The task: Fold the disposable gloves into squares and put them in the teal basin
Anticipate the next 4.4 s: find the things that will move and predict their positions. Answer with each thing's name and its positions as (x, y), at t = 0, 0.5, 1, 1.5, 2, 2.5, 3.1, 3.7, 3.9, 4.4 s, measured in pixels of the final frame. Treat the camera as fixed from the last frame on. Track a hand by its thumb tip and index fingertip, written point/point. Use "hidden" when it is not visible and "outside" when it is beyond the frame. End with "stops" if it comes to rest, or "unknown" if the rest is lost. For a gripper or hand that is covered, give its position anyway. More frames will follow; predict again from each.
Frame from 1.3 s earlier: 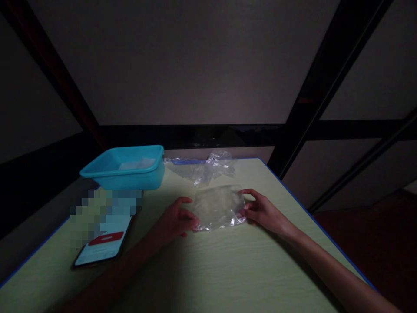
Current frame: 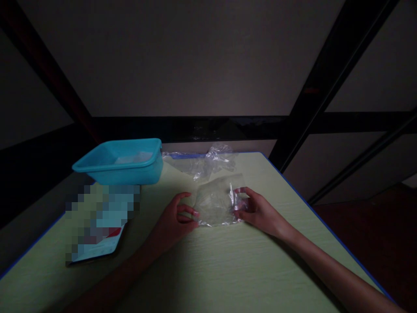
left hand: (200, 223)/(191, 198) (200, 222)/(190, 197) (198, 215)/(180, 187) (195, 218)/(183, 186) (205, 228)/(216, 208) (217, 246)/(219, 213) (215, 246)/(219, 215) (214, 245)/(219, 214) (214, 244)/(217, 213) (198, 215)/(205, 214)
right hand: (235, 214)/(233, 196) (234, 215)/(232, 193) (244, 209)/(242, 184) (242, 208)/(240, 184) (225, 228)/(215, 204) (220, 248)/(214, 209) (230, 231)/(222, 211) (237, 219)/(229, 218) (238, 214)/(233, 214) (246, 208)/(236, 208)

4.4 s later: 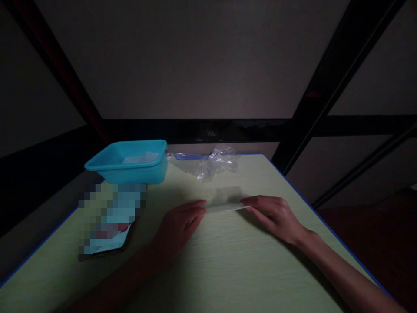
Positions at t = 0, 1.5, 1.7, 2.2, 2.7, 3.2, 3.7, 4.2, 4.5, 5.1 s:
clear disposable plastic glove: (223, 203) (216, 241) (209, 237) (202, 227) (202, 217) (200, 218) (199, 219) (201, 232) (201, 231) (197, 229)
left hand: (202, 214)/(208, 213) (199, 203)/(195, 208) (200, 198)/(196, 203) (215, 198)/(220, 186) (218, 278)/(233, 242) (212, 291)/(234, 254) (213, 297)/(236, 256) (199, 232)/(213, 224) (199, 227)/(210, 219) (173, 210)/(185, 206)
right hand: (249, 208)/(239, 208) (236, 218)/(234, 210) (235, 231)/(233, 228) (238, 301)/(210, 281) (232, 218)/(218, 209) (228, 221)/(216, 206) (226, 216)/(215, 205) (224, 234)/(210, 230) (223, 236)/(211, 235) (223, 234)/(212, 236)

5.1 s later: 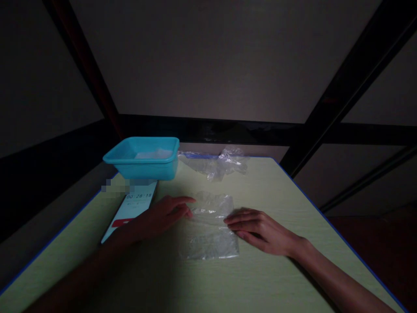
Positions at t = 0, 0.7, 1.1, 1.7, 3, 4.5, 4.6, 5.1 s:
clear disposable plastic glove: (210, 227) (211, 227) (212, 225) (213, 223) (211, 227) (209, 227) (208, 227) (212, 207)
left hand: (188, 206)/(197, 204) (199, 225)/(208, 224) (207, 243)/(216, 243) (211, 253)/(220, 244) (192, 209)/(196, 215) (180, 225)/(192, 214) (180, 224)/(192, 212) (186, 214)/(190, 199)
right hand: (237, 234)/(224, 235) (238, 258)/(231, 250) (238, 257)/(246, 265) (241, 254)/(246, 264) (237, 241)/(225, 233) (237, 241)/(227, 236) (237, 238)/(227, 235) (228, 207)/(239, 216)

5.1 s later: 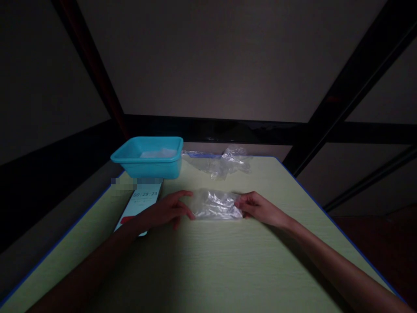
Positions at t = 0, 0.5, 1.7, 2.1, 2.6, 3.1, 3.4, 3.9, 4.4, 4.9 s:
left hand: (191, 212)/(195, 197) (194, 212)/(191, 193) (193, 206)/(191, 191) (203, 211)/(208, 197) (235, 222)/(224, 197) (234, 225)/(217, 197) (234, 226)/(218, 197) (229, 225)/(215, 197) (228, 224)/(214, 197) (216, 221)/(206, 196)
right hand: (232, 205)/(243, 214) (233, 202)/(237, 202) (215, 228)/(216, 199) (215, 228)/(215, 199) unknown

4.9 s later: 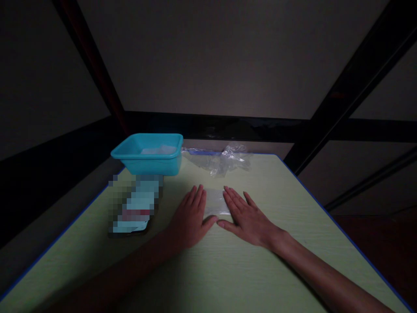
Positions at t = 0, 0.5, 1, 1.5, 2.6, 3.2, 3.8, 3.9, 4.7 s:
clear disposable plastic glove: (216, 203) (215, 203) (219, 201) (218, 199) (232, 218) (221, 225) (223, 221) (223, 218) (224, 214)
left hand: (215, 217)/(205, 193) (211, 218)/(201, 192) (216, 221)/(225, 210) (217, 221)/(225, 212) (226, 219)/(225, 233) (211, 205)/(217, 207) (217, 212)/(216, 210) (217, 212)/(215, 209) (213, 210)/(212, 211)
right hand: (216, 224)/(222, 194) (223, 227)/(226, 193) (233, 214)/(232, 213) (234, 211)/(229, 210) (247, 212)/(242, 216) (230, 206)/(234, 192) (229, 212)/(235, 193) (229, 212)/(236, 193) (233, 210)/(236, 191)

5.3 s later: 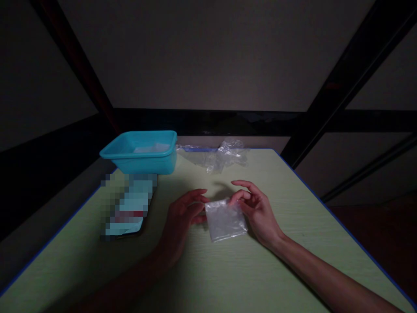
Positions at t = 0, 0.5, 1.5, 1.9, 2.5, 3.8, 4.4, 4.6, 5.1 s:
clear disposable plastic glove: (225, 219) (222, 219) (221, 215) (222, 214) (220, 215) (219, 209) stops
left hand: (207, 203)/(206, 192) (209, 206)/(206, 196) (207, 201)/(203, 190) (209, 205)/(209, 199) (206, 203)/(210, 203) (213, 215)/(217, 200) (214, 220)/(214, 197) (214, 219)/(212, 195) (214, 219)/(208, 192)
right hand: (233, 201)/(233, 184) (232, 201)/(232, 181) (226, 204)/(232, 183) (228, 203)/(231, 184) (226, 204)/(231, 185) (226, 215)/(222, 203) (227, 214)/(221, 193) (227, 214)/(221, 190) (227, 214)/(222, 184)

